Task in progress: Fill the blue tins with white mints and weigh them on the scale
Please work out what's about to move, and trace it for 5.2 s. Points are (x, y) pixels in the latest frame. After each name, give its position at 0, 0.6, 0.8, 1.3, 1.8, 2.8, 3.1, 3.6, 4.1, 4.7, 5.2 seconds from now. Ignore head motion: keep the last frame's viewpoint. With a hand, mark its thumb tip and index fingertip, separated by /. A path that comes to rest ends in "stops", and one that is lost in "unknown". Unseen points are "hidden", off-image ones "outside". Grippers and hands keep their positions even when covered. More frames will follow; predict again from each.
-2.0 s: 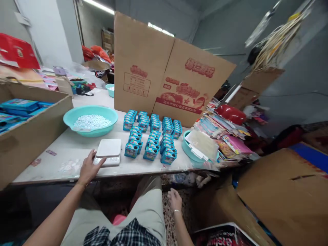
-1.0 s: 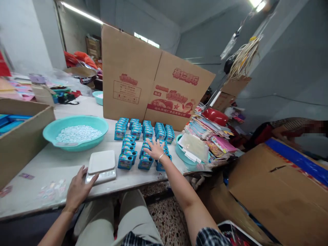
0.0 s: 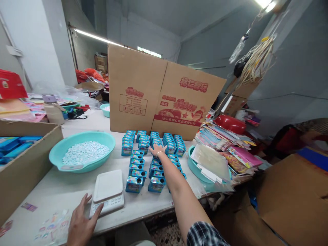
blue mint tin: (134, 184) (134, 184) (134, 184) (134, 184) (134, 184) (136, 188) (107, 173) (109, 174) (109, 174) (108, 174) (58, 208)
left hand: (102, 204)/(89, 192) (98, 203)/(88, 194) (97, 204)/(87, 194) (97, 204)/(87, 195) (98, 202)/(88, 194) (136, 191)/(133, 182) (110, 176)/(105, 169) (84, 195)/(70, 190) (73, 211)/(63, 207) (110, 180)/(102, 171) (67, 207)/(55, 215)
right hand: (149, 147)/(154, 145) (149, 148)/(153, 143) (145, 149)/(143, 142) (128, 150)/(128, 145) (157, 171)/(156, 163) (145, 186)/(144, 173) (149, 180)/(147, 171) (91, 153)/(93, 146) (89, 147)/(93, 148) (101, 138)/(100, 140) (118, 201)/(118, 204)

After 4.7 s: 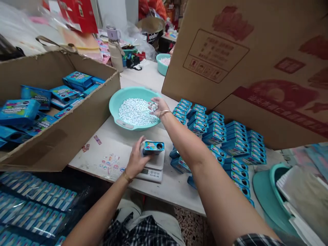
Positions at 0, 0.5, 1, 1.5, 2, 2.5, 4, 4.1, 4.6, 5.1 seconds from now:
blue mint tin: (153, 148) (110, 155) (113, 156) (113, 156) (112, 158) (114, 152) (124, 148) (121, 149) (119, 152) (119, 152)
left hand: (154, 154)/(147, 139) (116, 158)/(109, 157) (119, 160)/(107, 153) (120, 160)/(107, 152) (121, 161)/(107, 155) (123, 156)/(114, 152) (132, 152)/(125, 144) (129, 151)/(121, 145) (126, 154)/(118, 149) (127, 154)/(118, 148)
right hand: (152, 99)/(150, 101) (159, 186)/(158, 187) (151, 190)/(150, 191) (158, 192)/(155, 187) (223, 220)/(212, 211) (159, 125)/(158, 116) (146, 99)/(144, 101) (141, 103)/(140, 104) (157, 188)/(156, 189) (152, 190)/(152, 191)

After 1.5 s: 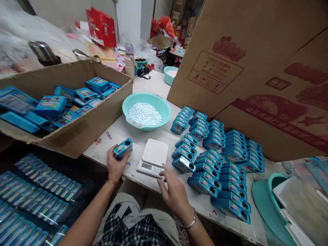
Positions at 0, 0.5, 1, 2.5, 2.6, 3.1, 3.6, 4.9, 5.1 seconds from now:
blue mint tin: (122, 148) (122, 150) (123, 145) (133, 142) (130, 143) (127, 147) stops
left hand: (128, 153)/(118, 145) (129, 153)/(118, 147) (131, 149)/(123, 145) (140, 145)/(134, 139) (137, 145)/(131, 139) (134, 149)/(126, 144) (134, 148)/(126, 143) (82, 207)/(82, 213) (90, 221)/(84, 227)
right hand: (161, 181)/(158, 177) (217, 208)/(208, 202) (166, 124)/(165, 116) (154, 102)/(152, 105) (150, 105)/(148, 107) (160, 177)/(159, 179) (155, 182)/(154, 183) stops

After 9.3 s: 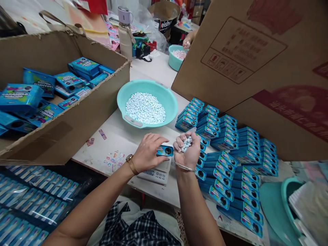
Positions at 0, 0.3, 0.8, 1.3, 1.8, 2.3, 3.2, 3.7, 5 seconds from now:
handful of white mints: (186, 143) (182, 145) (185, 141) (210, 144) (197, 142) (187, 141) (195, 143) (185, 146) (201, 148)
left hand: (168, 158)/(169, 143) (171, 157)/(170, 146) (170, 156)/(171, 147) (134, 149)/(130, 137) (146, 155)/(144, 139) (162, 156)/(163, 141) (149, 155)/(147, 137) (152, 157)/(151, 140) (159, 151)/(162, 139)
right hand: (193, 130)/(189, 136) (191, 132)/(186, 137) (191, 131)/(188, 136) (214, 135)/(214, 141) (202, 132)/(200, 139) (191, 132)/(187, 139) (199, 133)/(197, 140) (188, 137)/(186, 144) (202, 139)/(200, 145)

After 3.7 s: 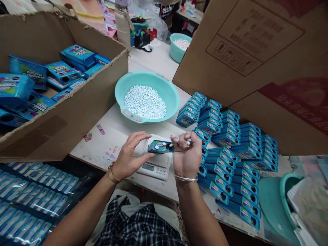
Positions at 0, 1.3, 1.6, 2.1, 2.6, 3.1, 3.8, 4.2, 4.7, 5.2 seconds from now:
blue mint tin: (161, 147) (161, 147) (166, 148) (172, 148) (157, 145) (115, 127) (107, 125) stops
blue mint tin: (202, 170) (202, 170) (202, 170) (202, 170) (202, 170) (202, 170) (202, 181) (171, 148) (165, 145) (165, 145)
handful of white mints: (188, 142) (204, 145) (207, 150) (218, 158) (243, 173) (259, 185) (250, 185) (228, 167) (200, 147) (195, 141)
left hand: (152, 153)/(151, 136) (160, 148)/(163, 135) (163, 145)/(167, 144) (177, 147)/(179, 149) (158, 151)/(161, 142) (129, 137)/(131, 119) (186, 175)/(197, 169) (169, 152)/(171, 135) (153, 150)/(145, 122) (161, 153)/(156, 126)
right hand: (192, 132)/(189, 140) (206, 135)/(203, 142) (213, 138)/(206, 145) (227, 147)/(215, 152) (251, 162)/(242, 167) (264, 176)/(260, 180) (256, 178)/(256, 176) (230, 159)/(230, 155) (202, 139)/(203, 138) (200, 133)/(199, 133)

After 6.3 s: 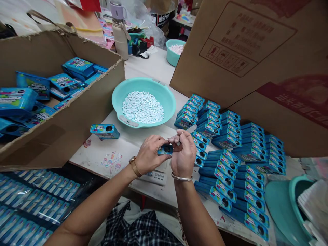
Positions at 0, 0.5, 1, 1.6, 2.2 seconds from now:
left hand: (171, 156)/(172, 143) (171, 157)/(171, 143) (171, 157)/(171, 143) (166, 160)/(167, 141) (160, 151)/(162, 142)
right hand: (183, 133)/(180, 133) (183, 135)/(180, 135) (185, 136)/(183, 138) (187, 136)/(185, 137) (185, 138)/(181, 135)

